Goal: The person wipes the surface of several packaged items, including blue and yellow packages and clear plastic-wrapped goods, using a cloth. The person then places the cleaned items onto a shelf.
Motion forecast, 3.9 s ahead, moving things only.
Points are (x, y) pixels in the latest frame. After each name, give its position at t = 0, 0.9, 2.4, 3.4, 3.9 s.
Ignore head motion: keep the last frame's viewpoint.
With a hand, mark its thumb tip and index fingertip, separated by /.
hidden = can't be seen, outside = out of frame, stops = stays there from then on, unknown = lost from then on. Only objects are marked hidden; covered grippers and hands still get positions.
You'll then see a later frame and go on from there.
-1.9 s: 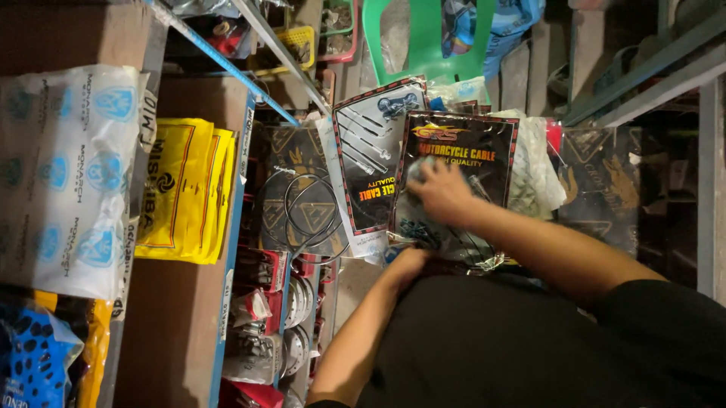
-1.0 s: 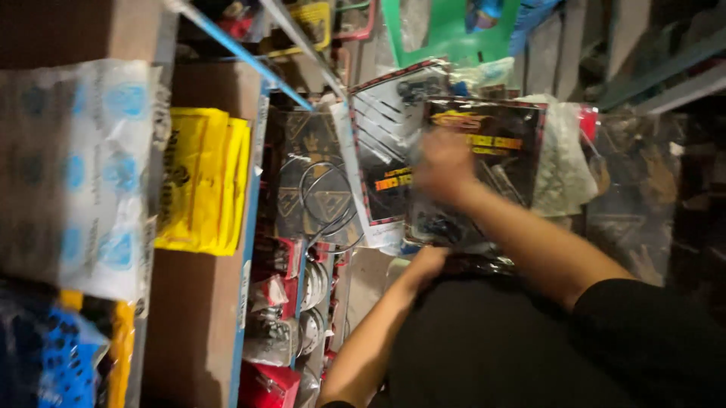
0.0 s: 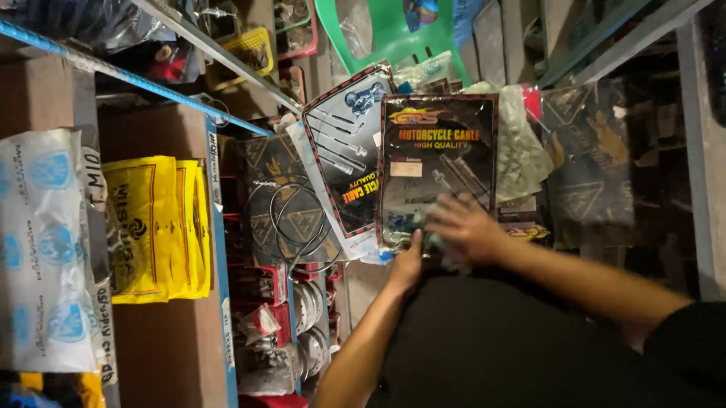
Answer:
grey-green wiping cloth: (440, 227) (380, 196) (393, 205) (456, 116) (440, 175)
left hand: (421, 232)/(417, 258) (424, 246)/(429, 246) (432, 232)/(429, 249) (439, 239)/(448, 245) (442, 235)/(431, 243)
right hand: (443, 243)/(428, 226) (386, 207)/(381, 209) (406, 222)/(394, 220) (444, 129)/(447, 109) (436, 203)/(423, 185)

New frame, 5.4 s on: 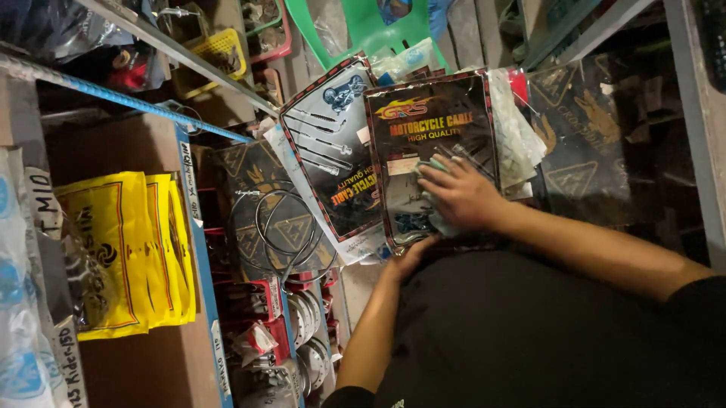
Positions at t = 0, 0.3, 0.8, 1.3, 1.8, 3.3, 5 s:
grey-green wiping cloth: (437, 181) (462, 135) (440, 192) (459, 157) (458, 155) (482, 144) (444, 78)
right hand: (434, 198)/(420, 182) (460, 142)/(450, 119) (439, 206)/(424, 190) (456, 166)/(447, 135) (453, 166)/(459, 127) (480, 151)/(482, 135) (430, 95)/(432, 74)

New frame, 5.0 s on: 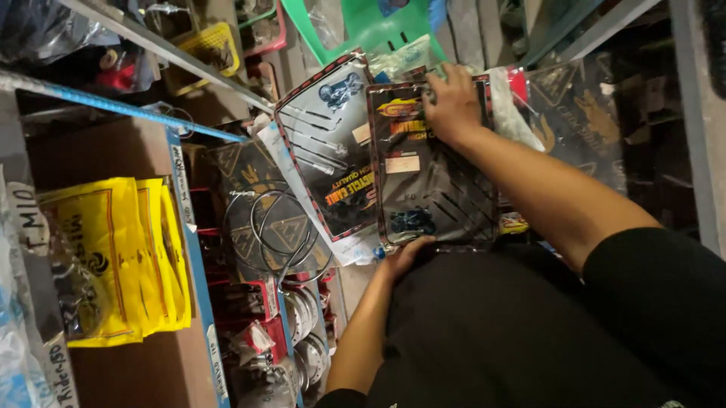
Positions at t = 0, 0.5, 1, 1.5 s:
grey-green wiping cloth: (437, 82) (395, 187) (431, 155) (487, 155)
left hand: (426, 239)/(435, 243) (420, 234)/(426, 232) (442, 240)/(433, 243) (403, 192)/(369, 180)
right hand: (423, 99)/(425, 77) (394, 204)/(376, 197) (427, 177)/(413, 157) (479, 181)/(474, 153)

